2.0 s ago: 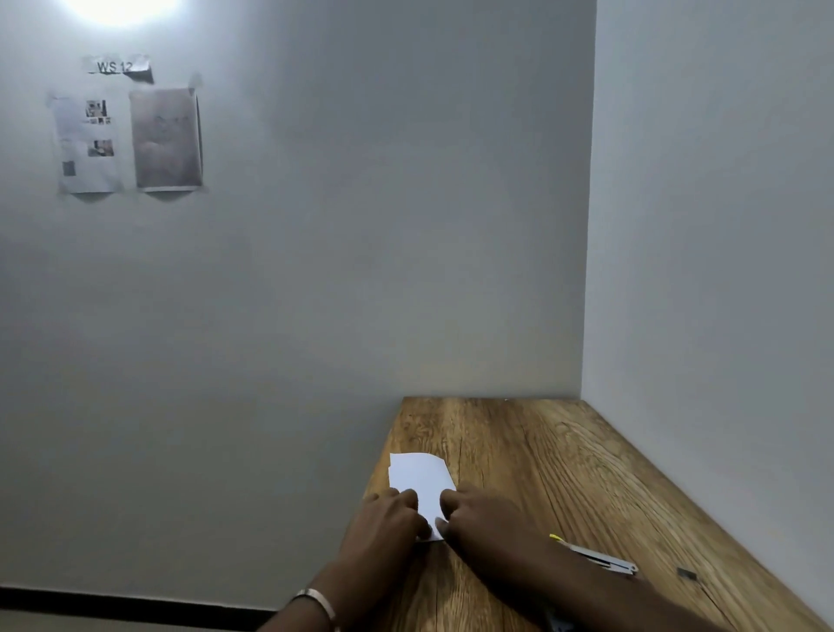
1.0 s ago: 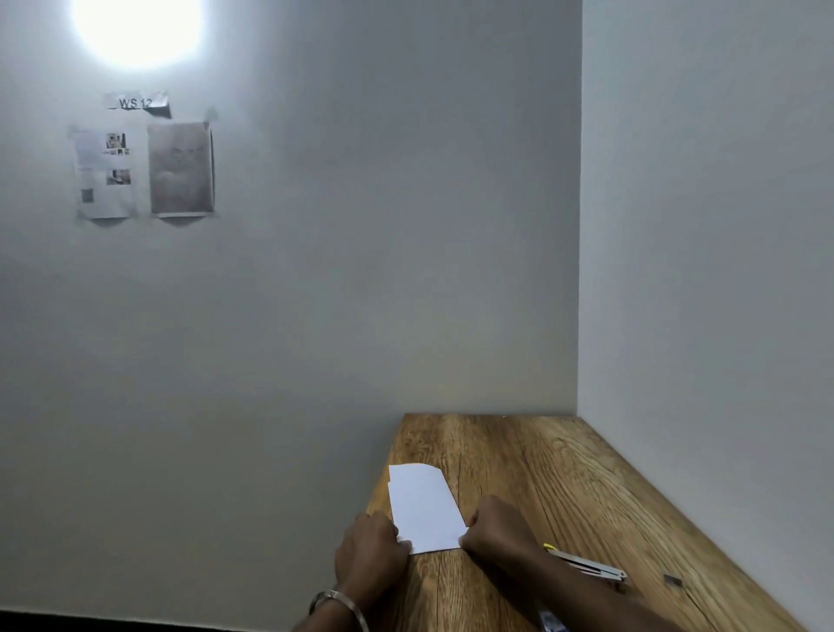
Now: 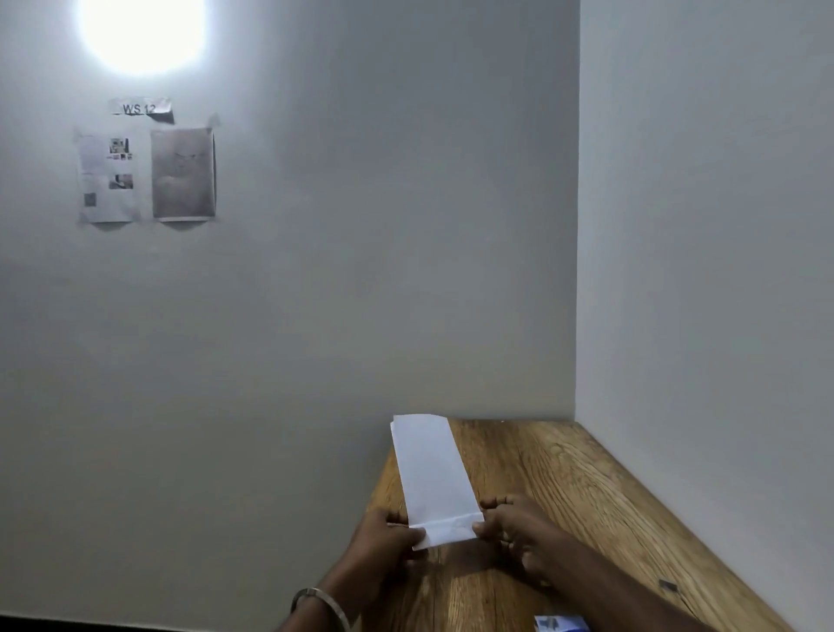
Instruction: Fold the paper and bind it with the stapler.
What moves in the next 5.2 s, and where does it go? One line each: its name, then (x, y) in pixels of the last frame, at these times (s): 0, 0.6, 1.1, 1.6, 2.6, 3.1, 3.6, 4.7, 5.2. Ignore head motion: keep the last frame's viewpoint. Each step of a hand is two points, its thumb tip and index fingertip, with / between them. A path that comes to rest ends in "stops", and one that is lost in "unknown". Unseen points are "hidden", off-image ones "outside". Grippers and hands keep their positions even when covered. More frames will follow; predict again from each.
folded white paper: (435, 480) (442, 490) (442, 497) (438, 488) (436, 475) (445, 479) (447, 479) (440, 485) (441, 492)
yellow and silver stapler: (585, 567) (585, 567) (559, 563) (511, 528) (509, 543) (505, 538) (502, 538) (525, 535) (555, 547)
left hand: (423, 539)/(413, 535) (437, 544)/(437, 543) (443, 549)/(440, 547) (445, 536)/(442, 534) (453, 527)/(449, 525) (462, 532)/(459, 532) (464, 531)/(463, 533) (454, 528)/(451, 528) (451, 535)/(448, 532)
right hand: (474, 541)/(474, 514) (515, 518)/(518, 504) (542, 574)/(533, 544) (493, 553)/(491, 511) (496, 498)/(484, 541) (469, 498)/(472, 524) (467, 499)/(472, 520) (503, 521)/(501, 535) (553, 572)/(547, 549)

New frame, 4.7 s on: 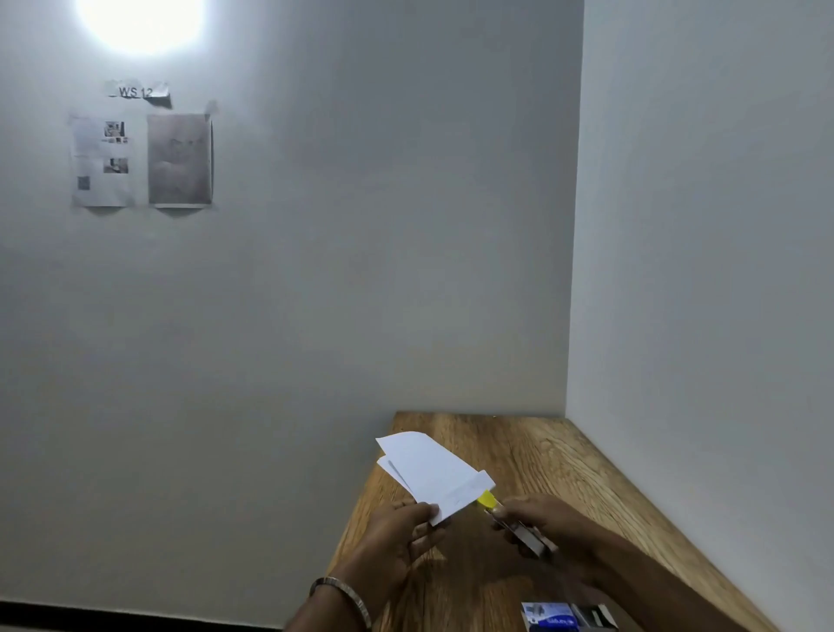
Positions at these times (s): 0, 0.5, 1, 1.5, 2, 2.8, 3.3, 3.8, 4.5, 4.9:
folded white paper: (433, 476) (433, 483) (435, 480) (428, 475) (422, 510) (422, 488) (421, 457) (419, 432) (416, 424) (415, 423)
yellow and silver stapler: (515, 525) (543, 537) (541, 550) (566, 556) stops
left hand: (445, 518)/(442, 518) (442, 525)/(439, 521) (443, 525)/(439, 521) (415, 515)/(414, 514) (397, 523)/(401, 519) (412, 526)/(404, 536) (414, 484)/(406, 495) (411, 452)/(403, 460) (410, 448)/(402, 450) (420, 442)/(404, 429)
right hand: (493, 512)/(491, 525) (540, 562)/(535, 540) (531, 546)/(532, 512) (470, 505)/(465, 495) (448, 544)/(442, 534) (441, 530)/(443, 522) (436, 489)/(437, 475) (428, 462)/(431, 447) (422, 452)/(431, 435) (423, 451)/(432, 430)

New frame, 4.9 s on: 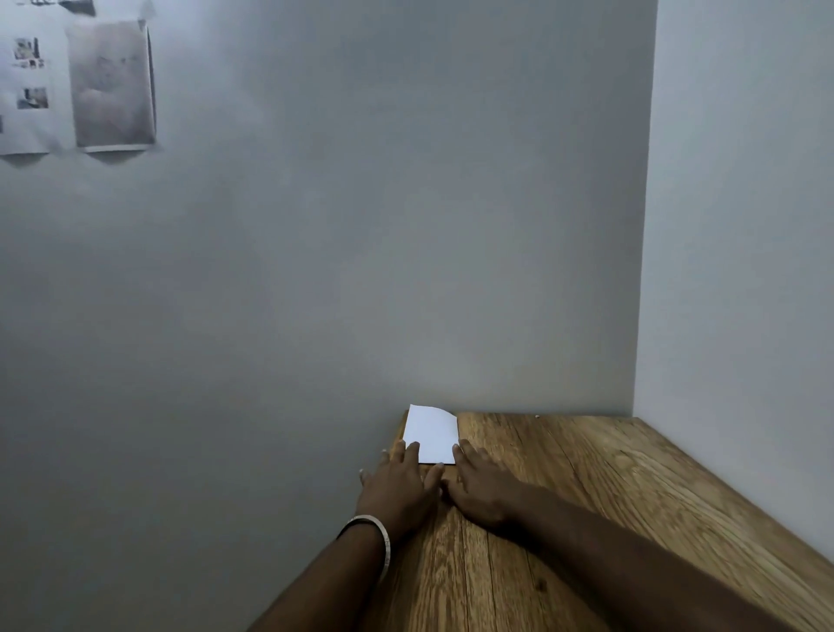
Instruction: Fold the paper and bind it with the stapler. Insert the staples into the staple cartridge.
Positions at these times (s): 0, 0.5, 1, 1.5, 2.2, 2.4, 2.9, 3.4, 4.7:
left hand: (438, 464)/(414, 441) (453, 547)/(424, 539) outside outside outside outside outside outside outside
right hand: (443, 477)/(455, 442) (474, 548)/(488, 503) outside outside outside outside outside outside outside

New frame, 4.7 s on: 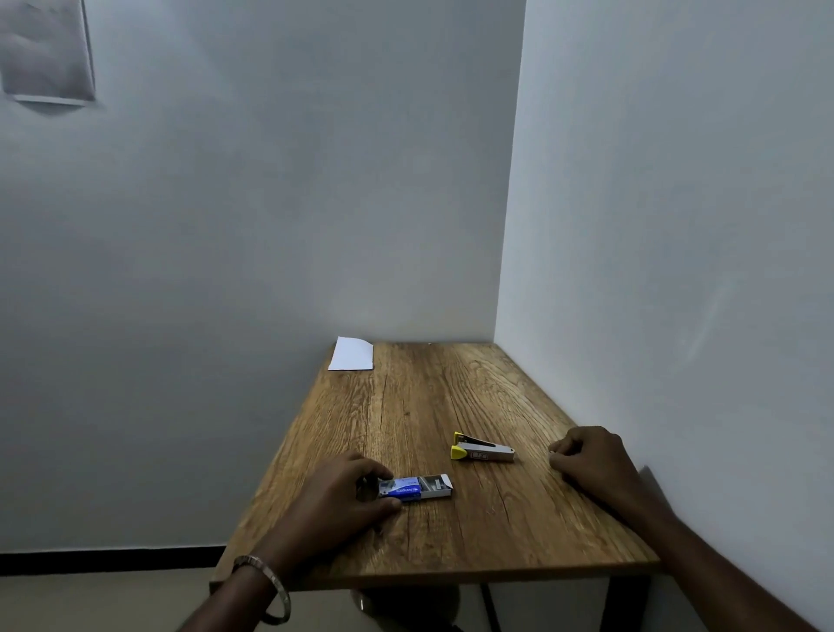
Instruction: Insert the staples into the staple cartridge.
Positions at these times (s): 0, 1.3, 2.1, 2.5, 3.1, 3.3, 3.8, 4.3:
right hand: (554, 466)/(557, 469) (431, 483)/(419, 460) (433, 492)/(414, 467) (442, 489)/(432, 468) (435, 492)/(424, 482) (429, 492)/(419, 478) (417, 501)/(406, 452) (410, 505)/(403, 438)

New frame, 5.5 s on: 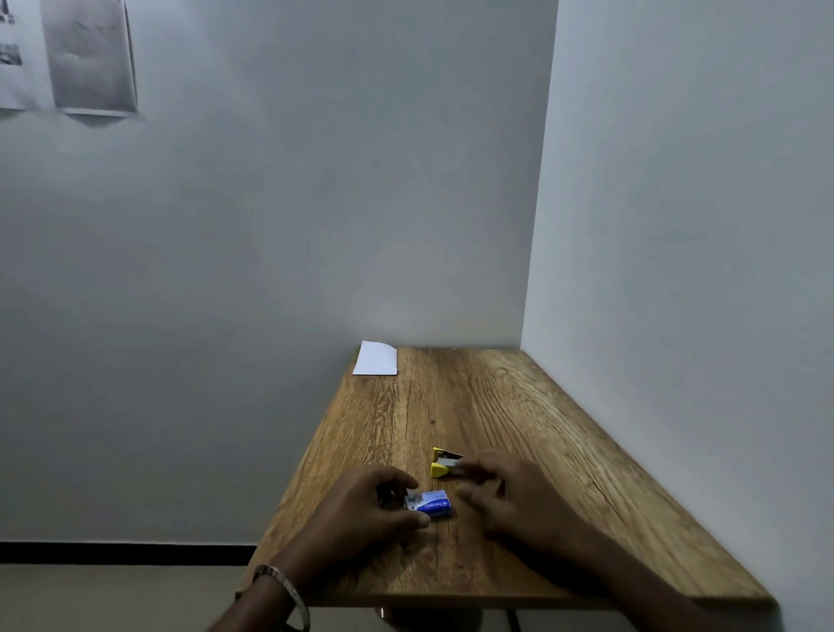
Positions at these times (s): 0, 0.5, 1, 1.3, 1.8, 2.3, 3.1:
yellow and silver stapler: (453, 464) (465, 464) (465, 464) (469, 468) (475, 448) (473, 406) (474, 360)
blue staple box: (430, 503) (435, 504) (472, 451) (469, 457) (476, 438) (475, 397) (474, 355)
left hand: (426, 514)/(423, 480) (426, 511)/(432, 486) (460, 456)/(462, 436) (458, 463)/(462, 445) (466, 441)/(472, 426) (466, 401)/(470, 390) (467, 358)/(469, 353)
right hand: (457, 487)/(451, 457) (442, 511)/(434, 485) (478, 460)/(474, 444) (480, 467)/(475, 447) (490, 446)/(483, 431) (486, 405)/(480, 395) (483, 359)/(479, 353)

